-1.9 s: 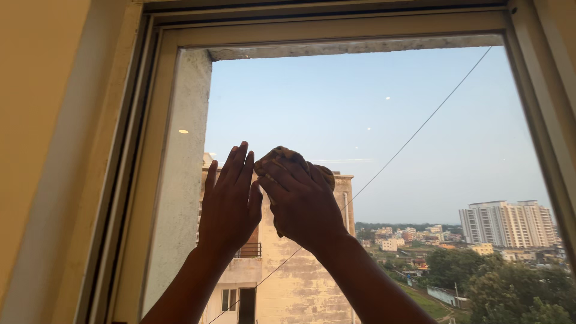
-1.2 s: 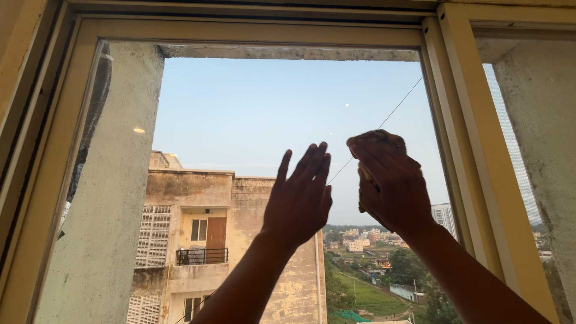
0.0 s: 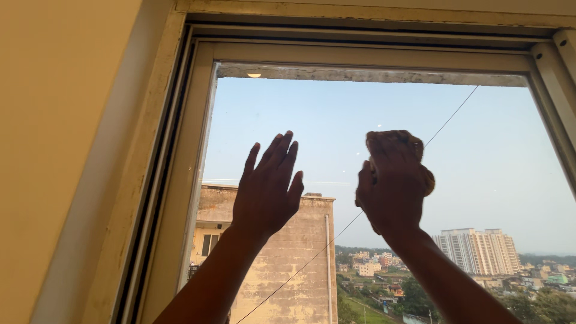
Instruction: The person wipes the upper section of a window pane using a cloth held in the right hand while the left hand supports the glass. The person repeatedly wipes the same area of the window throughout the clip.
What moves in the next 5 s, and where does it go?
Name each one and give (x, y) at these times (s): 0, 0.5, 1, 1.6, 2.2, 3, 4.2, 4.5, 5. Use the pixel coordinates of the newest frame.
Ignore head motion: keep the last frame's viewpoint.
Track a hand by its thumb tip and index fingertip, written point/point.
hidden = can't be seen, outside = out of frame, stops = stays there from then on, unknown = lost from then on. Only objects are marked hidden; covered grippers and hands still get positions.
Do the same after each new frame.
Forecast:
crumpled yellowish-brown cloth: (398, 169) (338, 158) (331, 148) (363, 135) (423, 122) (422, 113) (376, 128) (377, 148) (405, 120)
left hand: (298, 174)/(291, 145) (292, 154)/(286, 127) (297, 147)/(289, 119) (326, 143)/(317, 112) (329, 139)/(320, 111) (321, 136)/(311, 109) (319, 134)/(311, 107) (313, 131)/(306, 106) (312, 136)/(307, 110)
right hand: (368, 166)/(371, 138) (311, 159)/(309, 131) (309, 150)/(298, 132) (340, 136)/(329, 120) (401, 118)/(392, 105) (398, 111)/(391, 96) (347, 134)/(341, 113) (357, 155)/(344, 144) (376, 122)/(371, 104)

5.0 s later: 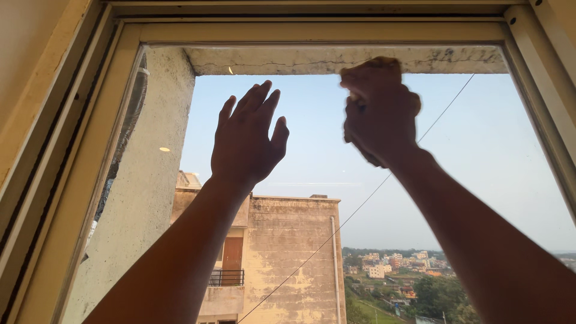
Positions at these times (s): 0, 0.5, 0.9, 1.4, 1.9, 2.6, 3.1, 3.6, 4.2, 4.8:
crumpled yellowish-brown cloth: (380, 102) (379, 123) (335, 110) (373, 123) (345, 115) (428, 98) (337, 121) (442, 105) (356, 127) (347, 114)
left hand: (279, 121)/(273, 93) (284, 122)/(276, 92) (288, 121)/(281, 93) (289, 124)/(282, 95) (287, 122)/(281, 94) (288, 127)/(281, 100) stops
right hand: (350, 104)/(343, 85) (363, 127)/(345, 102) (309, 116)/(300, 91) (357, 128)/(337, 107) (318, 115)/(312, 92) (395, 87)/(392, 70) (311, 124)/(297, 100) (410, 96)/(413, 81) (339, 132)/(323, 110) (319, 116)/(312, 97)

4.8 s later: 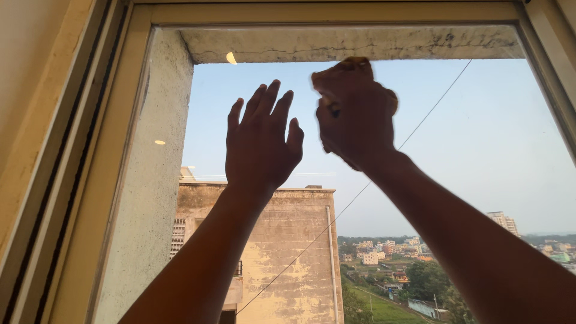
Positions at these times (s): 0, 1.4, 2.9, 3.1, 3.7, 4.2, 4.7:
crumpled yellowish-brown cloth: (354, 103) (373, 112) (329, 111) (337, 117) (330, 107) (333, 113) (364, 103)
left hand: (293, 123)/(285, 94) (288, 126)/(282, 96) (286, 127)/(282, 96) (286, 125)/(281, 96) (283, 124)/(278, 95) (275, 127)/(267, 97) (315, 120)/(305, 88)
right hand: (325, 106)/(317, 86) (351, 117)/(338, 100) (299, 114)/(287, 86) (310, 125)/(296, 103) (300, 108)/(289, 87) (308, 124)/(292, 103) (337, 109)/(324, 90)

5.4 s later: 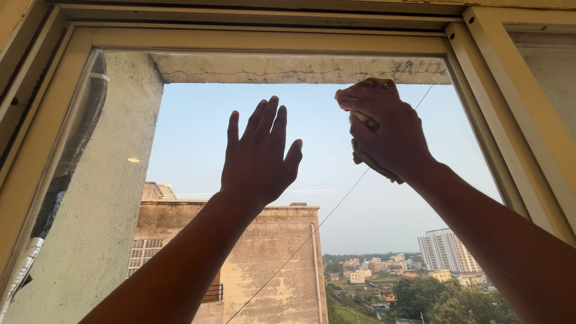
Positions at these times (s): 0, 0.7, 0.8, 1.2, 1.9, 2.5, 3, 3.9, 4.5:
crumpled yellowish-brown cloth: (376, 121) (440, 125) (428, 127) (386, 115) (326, 137) (332, 115) (318, 136) (313, 138) (308, 103)
left hand: (296, 143)/(278, 108) (293, 158)/(284, 126) (290, 158)/(280, 128) (270, 140)/(260, 111) (263, 142)/(253, 114) (264, 146)/(254, 117) (263, 145)/(255, 116) (266, 148)/(257, 116) (238, 147)/(229, 117)
right hand: (351, 121)/(341, 101) (415, 116)/(413, 100) (400, 118)/(399, 99) (358, 108)/(355, 88) (302, 137)/(288, 121) (302, 108)/(296, 91) (296, 139)/(281, 125) (288, 141)/(278, 118) (278, 100)/(271, 81)

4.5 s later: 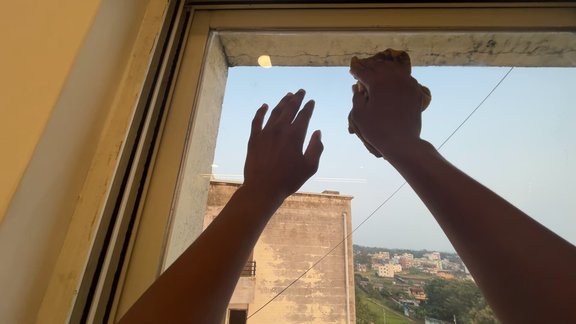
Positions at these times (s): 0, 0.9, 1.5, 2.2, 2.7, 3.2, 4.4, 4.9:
crumpled yellowish-brown cloth: (388, 95) (354, 140) (357, 105) (364, 126) (354, 115) (387, 120) (352, 123) (395, 103)
left hand: (315, 135)/(307, 104) (299, 135)/(293, 104) (294, 135)/(289, 102) (286, 136)/(283, 104) (288, 136)/(284, 105) (284, 138)/(281, 107) (281, 137)/(274, 105) (281, 139)/(275, 107)
right hand: (356, 90)/(352, 70) (326, 143)/(310, 118) (329, 104)/(316, 81) (335, 132)/(323, 112) (322, 119)/(315, 90) (359, 123)/(344, 99) (317, 130)/(312, 100) (362, 99)/(357, 75)

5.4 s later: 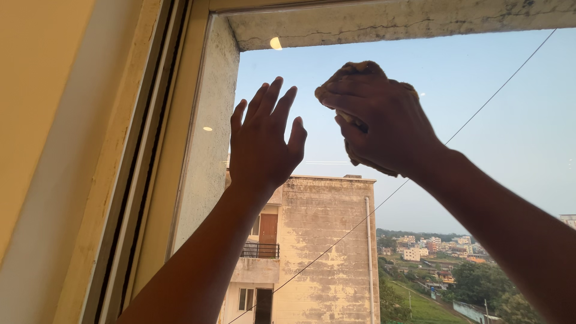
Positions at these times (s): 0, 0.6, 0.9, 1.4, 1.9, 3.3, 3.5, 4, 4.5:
crumpled yellowish-brown cloth: (369, 110) (350, 102) (378, 100) (348, 104) (406, 81) (357, 109) (376, 108) (351, 96) (394, 104)
left hand: (296, 121)/(289, 89) (296, 123)/(287, 90) (298, 123)/(289, 89) (296, 123)/(287, 90) (294, 123)/(287, 91) (290, 124)/(282, 92) (291, 125)/(283, 93) (286, 126)/(279, 93) (278, 131)/(271, 100)
right hand: (343, 116)/(326, 101) (322, 110)/(305, 83) (353, 104)/(334, 81) (318, 109)/(302, 85) (372, 83)/(362, 61) (328, 115)/(311, 93) (352, 113)/(336, 98) (321, 101)/(308, 82) (369, 119)/(371, 117)

